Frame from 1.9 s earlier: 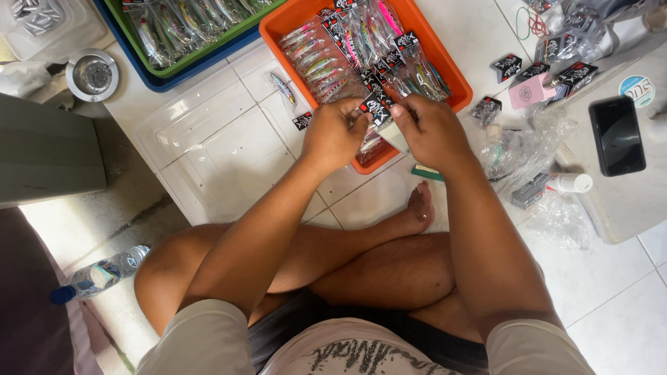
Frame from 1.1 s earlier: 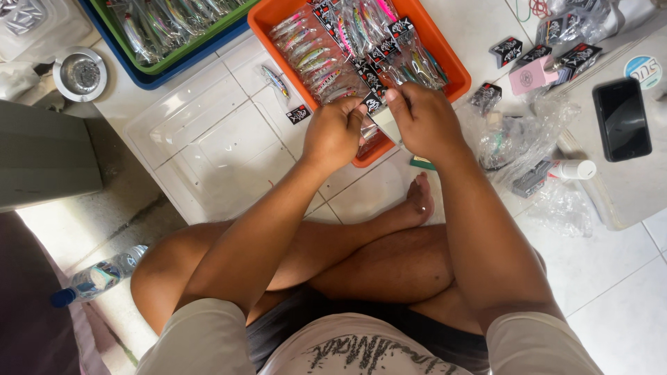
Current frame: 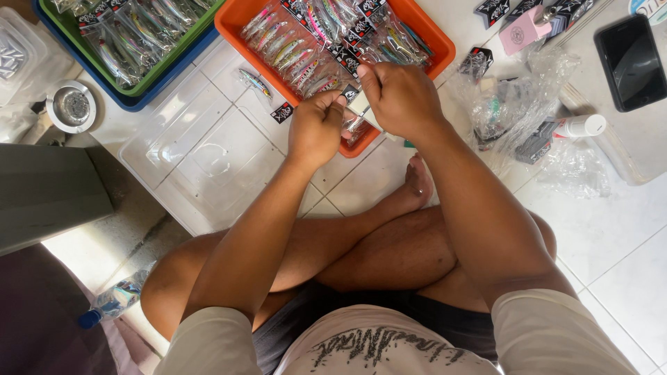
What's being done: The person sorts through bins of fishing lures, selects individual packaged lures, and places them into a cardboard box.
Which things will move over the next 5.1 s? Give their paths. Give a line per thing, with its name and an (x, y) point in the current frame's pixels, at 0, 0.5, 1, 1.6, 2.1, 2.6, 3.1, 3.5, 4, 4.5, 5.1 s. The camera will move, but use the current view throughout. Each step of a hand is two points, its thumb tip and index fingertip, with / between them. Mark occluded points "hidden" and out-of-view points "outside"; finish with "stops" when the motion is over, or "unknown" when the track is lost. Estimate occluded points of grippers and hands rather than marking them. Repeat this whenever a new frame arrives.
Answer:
beige hole punch: (366, 108) (455, 48) (507, 24) (503, 27) (459, 43) (445, 48) (400, 80) (370, 96) (362, 105) (355, 112) (353, 112)
packaged pink fishing lure: (348, 117) (321, 107) (336, 21) outside hidden hidden hidden hidden hidden hidden hidden
packaged blue-silver fishing lure: (262, 90) (262, 90) (262, 90) (262, 90) (261, 92) (215, 86) (314, 125) (322, 119) (333, 117) (337, 119) (338, 123)
left hand: (340, 100)/(348, 112) (321, 90)/(329, 82) outside outside (268, 121)/(286, 109) (201, 47)/(207, 64) (322, 102)/(322, 86) (333, 99)/(330, 90) (335, 100)/(337, 86) (335, 102)/(344, 95) (336, 104)/(347, 98)
right hand: (363, 68)/(381, 95) outside/(470, 24) outside outside outside/(478, 4) outside/(460, 11) (419, 39)/(401, 48) (371, 68)/(372, 77) (360, 77)/(365, 85) (351, 81)/(359, 92) (348, 82)/(364, 103)

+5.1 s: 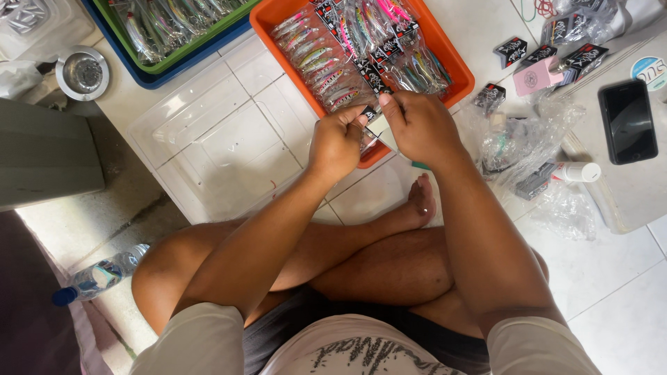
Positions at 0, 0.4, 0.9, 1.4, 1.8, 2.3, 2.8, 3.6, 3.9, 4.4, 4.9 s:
beige hole punch: (382, 127) (386, 132) (387, 133) (463, 104) (474, 92) (456, 93) (364, 160) (323, 199) (320, 209) (309, 207) (312, 218)
packaged blue-silver fishing lure: (363, 135) (356, 151) (356, 153) (326, 115) (359, 14) (368, 13) hidden hidden hidden hidden hidden
left hand: (364, 117)/(374, 113) (371, 124)/(377, 119) (369, 123)/(378, 119) (325, 86)/(326, 78) outside outside/(352, 7) (184, 190)/(184, 173) (225, 243)/(222, 229) (225, 258)/(222, 239) (219, 276)/(213, 252) (220, 255)/(210, 231)
right hand: (384, 98)/(392, 121) (386, 96)/(398, 129) (387, 97)/(402, 125) (485, 59)/(472, 91) (500, 53)/(485, 80) (475, 54)/(481, 87) (360, 158)/(361, 144) (326, 204)/(325, 181) (329, 214)/(322, 192) (317, 197)/(291, 184) (270, 201)/(258, 191)

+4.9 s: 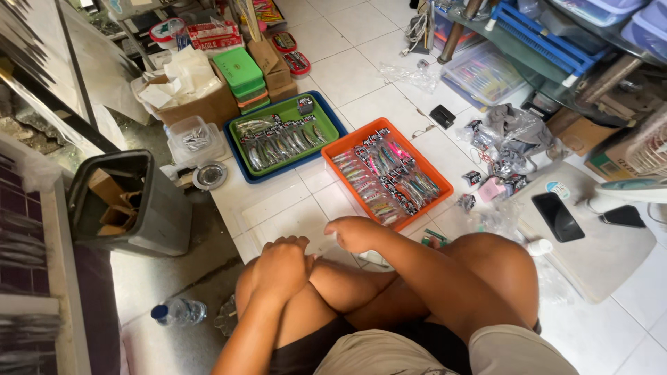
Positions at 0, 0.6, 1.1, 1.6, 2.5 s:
beige hole punch: (365, 253) (378, 253) (377, 253) (375, 238) hidden
left hand: (313, 258)/(306, 244) (335, 265)/(324, 250) (326, 257)/(310, 254) (343, 244)/(326, 248) (406, 213)/(389, 182)
right hand: (339, 237)/(329, 234) (381, 255)/(374, 253) (372, 260)/(371, 263) (365, 254)/(367, 252) (468, 171)/(403, 161)

